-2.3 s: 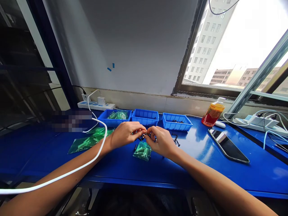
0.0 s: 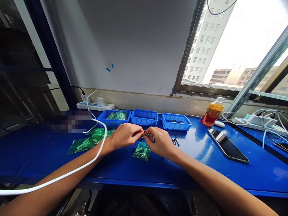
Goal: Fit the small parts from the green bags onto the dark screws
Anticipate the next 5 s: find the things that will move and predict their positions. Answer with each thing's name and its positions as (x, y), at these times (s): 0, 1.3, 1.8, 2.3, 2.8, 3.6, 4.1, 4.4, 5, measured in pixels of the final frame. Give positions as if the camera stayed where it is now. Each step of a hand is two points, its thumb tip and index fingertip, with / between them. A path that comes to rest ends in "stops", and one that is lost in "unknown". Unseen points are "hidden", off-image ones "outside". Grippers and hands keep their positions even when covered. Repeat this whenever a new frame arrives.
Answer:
right hand: (144, 136)/(145, 137) (146, 135)/(146, 134) (146, 135)/(146, 135) (146, 134)/(145, 133) (147, 134)/(145, 131) (146, 135)/(145, 134) (147, 135)/(147, 135) (149, 137)/(147, 136) (148, 135)/(146, 133)

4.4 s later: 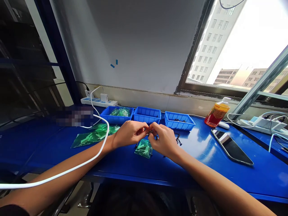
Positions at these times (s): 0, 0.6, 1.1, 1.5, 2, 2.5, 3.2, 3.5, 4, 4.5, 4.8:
dark screw: (149, 131) (149, 130) (149, 129) (149, 128) (149, 128) (148, 129) (148, 128) (149, 128) (148, 128) (162, 117) (183, 111)
left hand: (147, 132)/(148, 134) (145, 128)/(145, 130) (145, 128)/(146, 130) (146, 129)/(149, 129) (146, 128)/(146, 130) (146, 130)/(147, 131) (146, 130)/(147, 130) (145, 130)/(147, 131) (144, 127)/(146, 130) (139, 127)/(140, 128) (138, 131)/(138, 128)
right hand: (152, 134)/(149, 133) (150, 133)/(148, 130) (149, 132)/(148, 130) (150, 131)/(148, 130) (149, 130)/(148, 130) (148, 131)/(149, 132) (149, 131)/(149, 131) (149, 131)/(148, 131) (148, 132)/(148, 129) (161, 117)/(162, 119) (181, 111)/(182, 111)

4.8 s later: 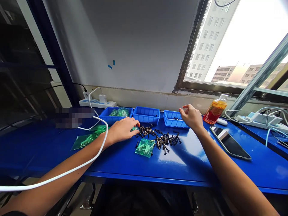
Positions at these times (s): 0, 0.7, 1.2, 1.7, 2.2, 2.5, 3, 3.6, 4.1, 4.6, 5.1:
small green plastic bag: (135, 128) (139, 121) (146, 127) (146, 127) (146, 125) (147, 123) (146, 126) (146, 123) (147, 125) (146, 127) (145, 128)
left hand: (137, 130)/(137, 128) (135, 116)/(135, 118) (142, 124)/(144, 123) (143, 127)/(144, 123) (143, 125)/(141, 125) (144, 123)/(142, 123) (142, 123)/(143, 124) (138, 122)/(143, 123) (142, 123)/(146, 115) (143, 124)/(143, 123) (142, 125)/(142, 124)
right hand: (180, 109)/(181, 109) (146, 133)/(145, 129) (148, 129)/(148, 127) (148, 129)/(148, 124) (151, 128)/(150, 126) (150, 128)/(151, 125) (149, 130)/(147, 128) (150, 124)/(152, 121) (148, 130)/(150, 128) (147, 130)/(148, 134) (147, 131)/(145, 132)

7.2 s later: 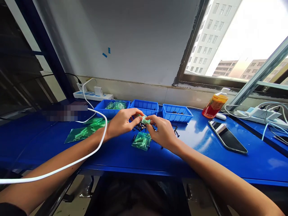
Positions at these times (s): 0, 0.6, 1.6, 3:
right hand: (148, 124)/(143, 121) (150, 126)/(147, 128) stops

